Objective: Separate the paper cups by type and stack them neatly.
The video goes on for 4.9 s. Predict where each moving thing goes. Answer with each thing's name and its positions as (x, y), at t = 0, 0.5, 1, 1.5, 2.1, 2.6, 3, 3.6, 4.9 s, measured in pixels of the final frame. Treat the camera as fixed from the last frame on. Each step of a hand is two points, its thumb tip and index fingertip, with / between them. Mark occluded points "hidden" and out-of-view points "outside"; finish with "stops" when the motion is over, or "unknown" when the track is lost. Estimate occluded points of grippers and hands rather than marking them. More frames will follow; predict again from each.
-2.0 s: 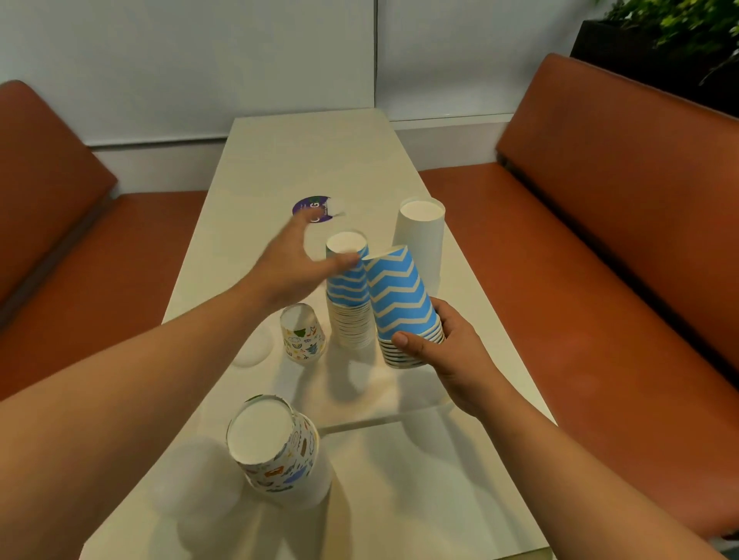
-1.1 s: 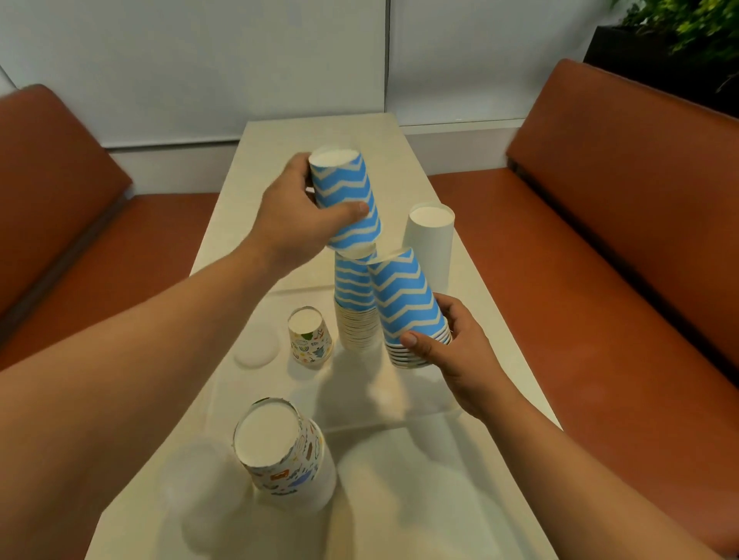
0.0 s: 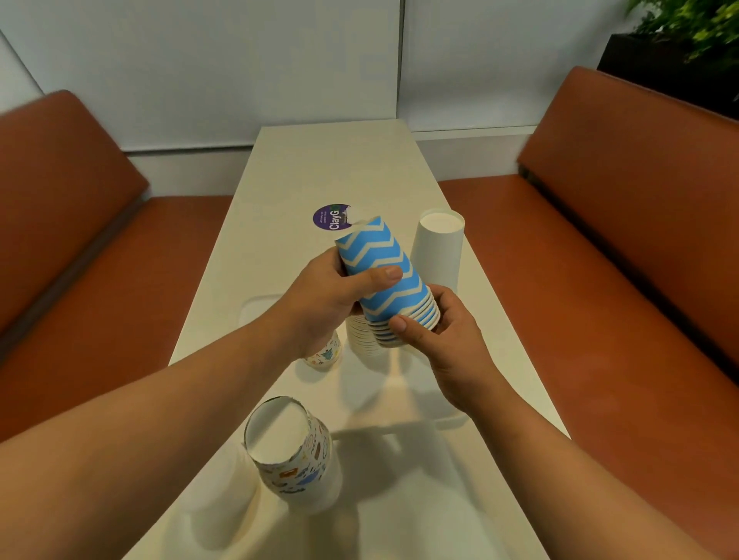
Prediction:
stack of blue zigzag paper cups: (394, 296) (416, 300) (435, 309) (442, 280) (435, 299) (442, 295) (428, 276) (419, 278) (407, 263)
blue zigzag paper cup: (381, 269) (340, 177) (359, 243) (371, 287) (371, 287) hidden hidden hidden hidden
blue zigzag paper cup: hidden (411, 290) (429, 301) (438, 269) (398, 219) (368, 273) (369, 280) hidden hidden
blue zigzag paper cup: hidden hidden hidden hidden (432, 294) (439, 287) (426, 268) (409, 251) hidden
left hand: (396, 276)/(396, 259) (367, 182)/(337, 166) (384, 263)/(360, 228) (385, 217)/(360, 204) (414, 226)/(391, 211) (378, 289)/(361, 252) (393, 226)/(361, 193) (431, 273)/(411, 240) (415, 240)/(389, 203)
right hand: (392, 325)/(404, 295) (417, 333)/(427, 308) (437, 336)/(449, 315) (454, 308)/(445, 291) (437, 322)/(444, 299) (448, 324)/(452, 308) (433, 310)/(432, 289) (424, 310)/(434, 280) (425, 270)/(418, 264)

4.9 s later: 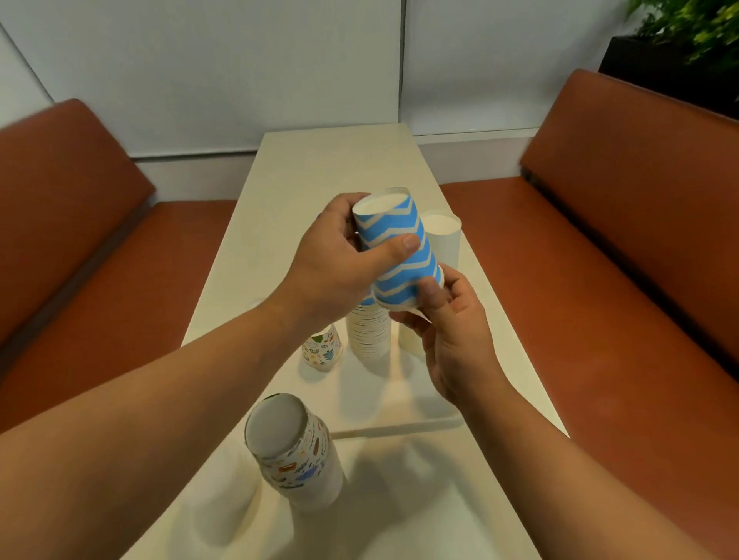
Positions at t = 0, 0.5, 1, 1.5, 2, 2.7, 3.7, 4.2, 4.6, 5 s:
stack of blue zigzag paper cups: (403, 263) (416, 263) (435, 274) (389, 258) (365, 246) (365, 259) stops
blue zigzag paper cup: (396, 248) (376, 185) (366, 264) hidden hidden hidden hidden hidden hidden hidden
stack of colorful doodle paper cups: (294, 453) (294, 453) (294, 453) (294, 453) (294, 453) (294, 453) (356, 403) (371, 387) (376, 387) (375, 371)
colorful doodle paper cup: hidden hidden hidden hidden hidden (282, 452) (344, 396) (355, 352) (346, 318) (281, 254)
left hand: (410, 241)/(385, 205) (392, 164)/(356, 152) (385, 265)/(364, 234) (395, 249)/(382, 210) (378, 240)/(358, 216) (309, 335)/(305, 307) (392, 426)/(362, 381) (371, 348)/(340, 306) (353, 310)/(335, 274) (292, 244)/(260, 226)
right hand: (420, 270)/(415, 265) (452, 284)/(431, 282) (463, 300)/(443, 292) (439, 286)/(401, 294) (393, 404)/(391, 368) (380, 410)/(374, 379) (346, 467)/(367, 405) (350, 413)/(368, 360) (346, 393)/(367, 349) (352, 394)/(373, 344)

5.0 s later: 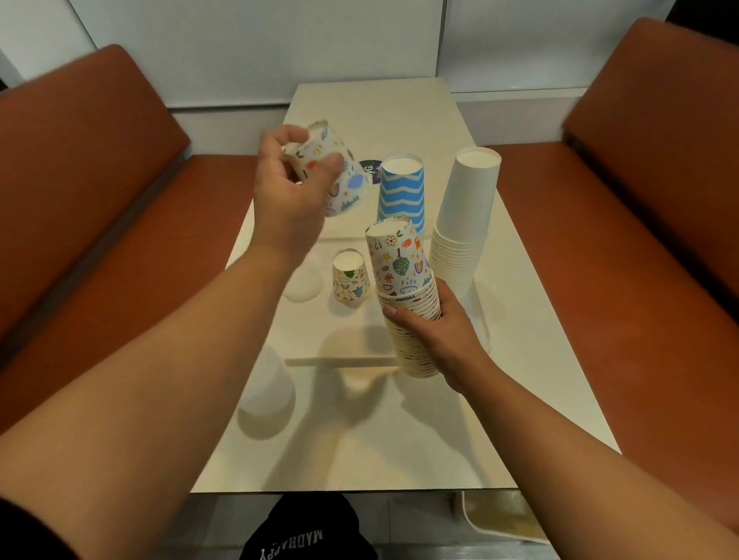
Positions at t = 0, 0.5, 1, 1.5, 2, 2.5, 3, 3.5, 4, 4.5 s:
stack of colorful doodle paper cups: (405, 298) (411, 298) (397, 298) (405, 318) (409, 307) (408, 303) (395, 306) (405, 309) (408, 307) (400, 308)
colorful doodle paper cup: (328, 170) (346, 243) (346, 253) (346, 264) (346, 276) hidden hidden hidden hidden hidden
colorful doodle paper cup: (398, 256) (403, 257) (385, 254) (374, 237) (339, 222) (349, 267) (349, 267) (349, 267) hidden hidden
colorful doodle paper cup: hidden hidden hidden hidden (402, 268) (402, 263) (379, 256) (330, 201) (352, 261) hidden
left hand: (338, 162)/(309, 143) (358, 247)/(335, 201) (412, 269)/(374, 228) (398, 255)/(373, 225) (362, 236)/(330, 206) (355, 212)/(334, 205) (398, 271)/(375, 243) (356, 211)/(325, 185) (346, 215)/(321, 210) (395, 256)/(378, 233)
right hand: (384, 310)/(404, 275) (391, 305)/(410, 274) (375, 306)/(392, 276) (375, 312)/(395, 283) (386, 310)/(405, 281) (386, 307)/(402, 279) (372, 314)/(389, 281) (386, 313)/(396, 284) (389, 312)/(398, 283) (383, 313)/(388, 288)

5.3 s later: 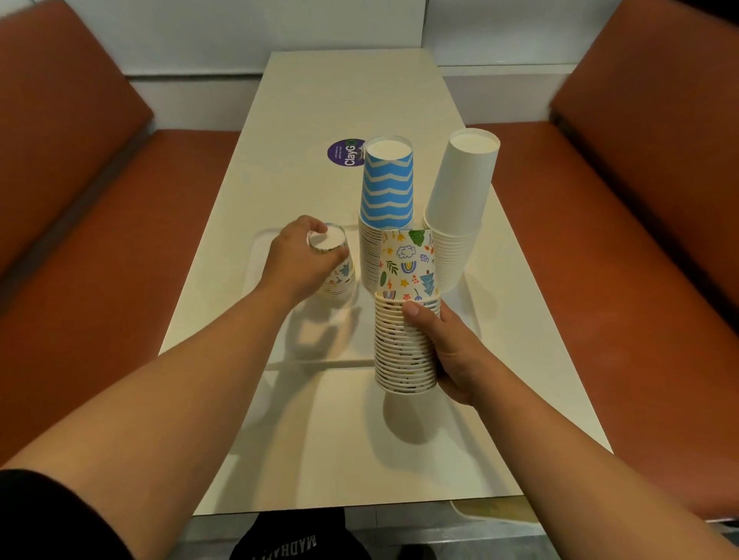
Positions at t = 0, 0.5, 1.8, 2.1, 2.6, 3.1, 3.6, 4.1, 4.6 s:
stack of colorful doodle paper cups: (406, 312) (395, 322) (396, 321) (387, 321) (395, 322) (403, 307) (392, 326) (391, 321) (390, 316)
colorful doodle paper cup: (406, 266) (388, 273) (331, 250) (331, 250) hidden hidden hidden hidden hidden
colorful doodle paper cup: hidden hidden (391, 279) (380, 279) (349, 217) (331, 235) (326, 239) hidden hidden
colorful doodle paper cup: hidden hidden hidden hidden (386, 289) (397, 270) (377, 269) (345, 220) (323, 222)
left hand: (343, 245)/(325, 231) (396, 264)/(371, 231) (318, 215)/(303, 207) (396, 288)/(374, 262) (361, 222)/(331, 201) (347, 233)/(302, 204) (390, 268)/(372, 248) (355, 207)/(319, 193) (346, 229)/(306, 200)
right hand: (398, 310)/(389, 292) (386, 318)/(378, 300) (386, 319)/(379, 307) (378, 324)/(369, 311) (383, 326)/(376, 311) (395, 319)/(381, 307) (380, 326)/(370, 305) (381, 336)/(374, 317) (383, 324)/(374, 309)

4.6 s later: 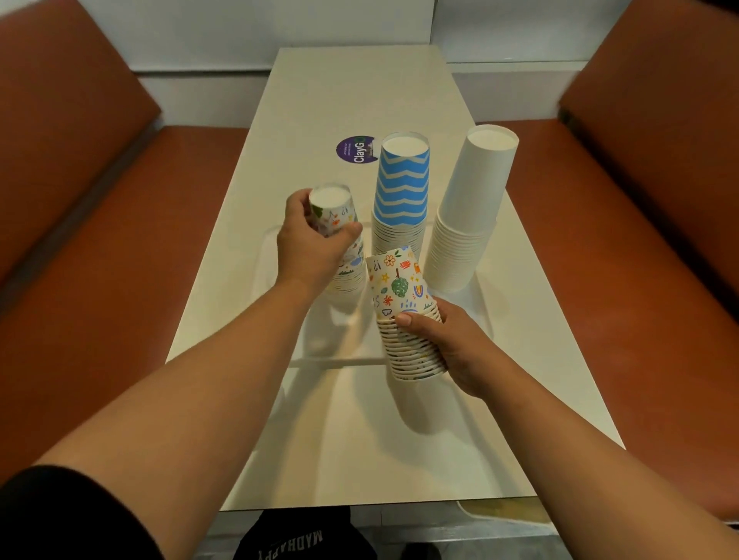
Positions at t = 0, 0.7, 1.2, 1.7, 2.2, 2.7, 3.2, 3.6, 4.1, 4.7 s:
stack of colorful doodle paper cups: (405, 314) (398, 312) (405, 313) (407, 305) (395, 310) (404, 313) (396, 306) (398, 323) (401, 306) (394, 301)
colorful doodle paper cup: (398, 283) (388, 276) (340, 188) (338, 229) (337, 226) hidden hidden hidden hidden hidden
colorful doodle paper cup: hidden hidden (405, 288) (405, 278) (384, 278) (330, 193) (344, 227) (344, 227) (344, 227) hidden
colorful doodle paper cup: hidden hidden hidden hidden hidden (397, 290) (390, 281) (376, 275) (331, 175) (339, 220)
left hand: (359, 226)/(319, 197) (393, 266)/(374, 243) (350, 177)/(320, 161) (346, 217)/(322, 196) (378, 268)/(361, 241) (347, 192)/(318, 171) (381, 258)/(346, 239) (380, 280)/(343, 248) (351, 187)/(320, 150) (391, 283)/(352, 255)
right hand: (399, 322)/(388, 307) (382, 326)/(379, 305) (395, 325)/(388, 303) (398, 312)/(390, 299) (386, 314)/(380, 298) (398, 313)/(387, 305) (391, 329)/(377, 303) (384, 332)/(385, 297) (398, 326)/(393, 298) (389, 322)/(388, 290)

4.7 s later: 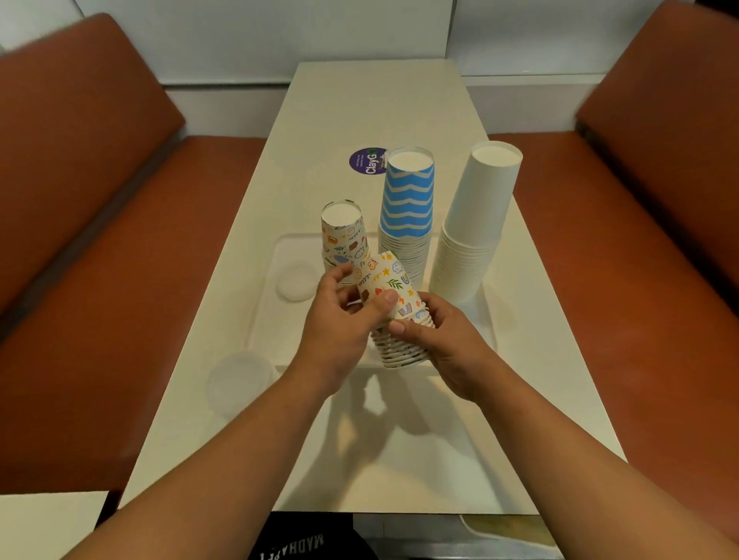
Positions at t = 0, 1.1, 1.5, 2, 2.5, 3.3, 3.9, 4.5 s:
stack of colorful doodle paper cups: (396, 312) (406, 303) (400, 304) (401, 311) (403, 294) (408, 291) (403, 309) (401, 299)
colorful doodle paper cup: (389, 289) (342, 219) (342, 219) (342, 219) (342, 219) hidden hidden hidden
colorful doodle paper cup: hidden (403, 283) (395, 285) (390, 262) (393, 255) (344, 219) stops
colorful doodle paper cup: hidden hidden hidden hidden hidden (404, 276) (376, 266) (326, 159)
left hand: (393, 294)/(357, 266) (380, 259)/(345, 236) (383, 258)/(353, 235) (397, 236)/(376, 226) (411, 262)/(373, 221) (363, 211)/(314, 174) (394, 271)/(372, 246) (355, 170)/(311, 129)
right hand: (389, 332)/(392, 300) (398, 326)/(383, 307) (385, 336)/(382, 302) (386, 329)/(386, 295) (390, 319)/(399, 274) (398, 319)/(405, 284) (391, 323)/(399, 279) (394, 319)/(399, 283)

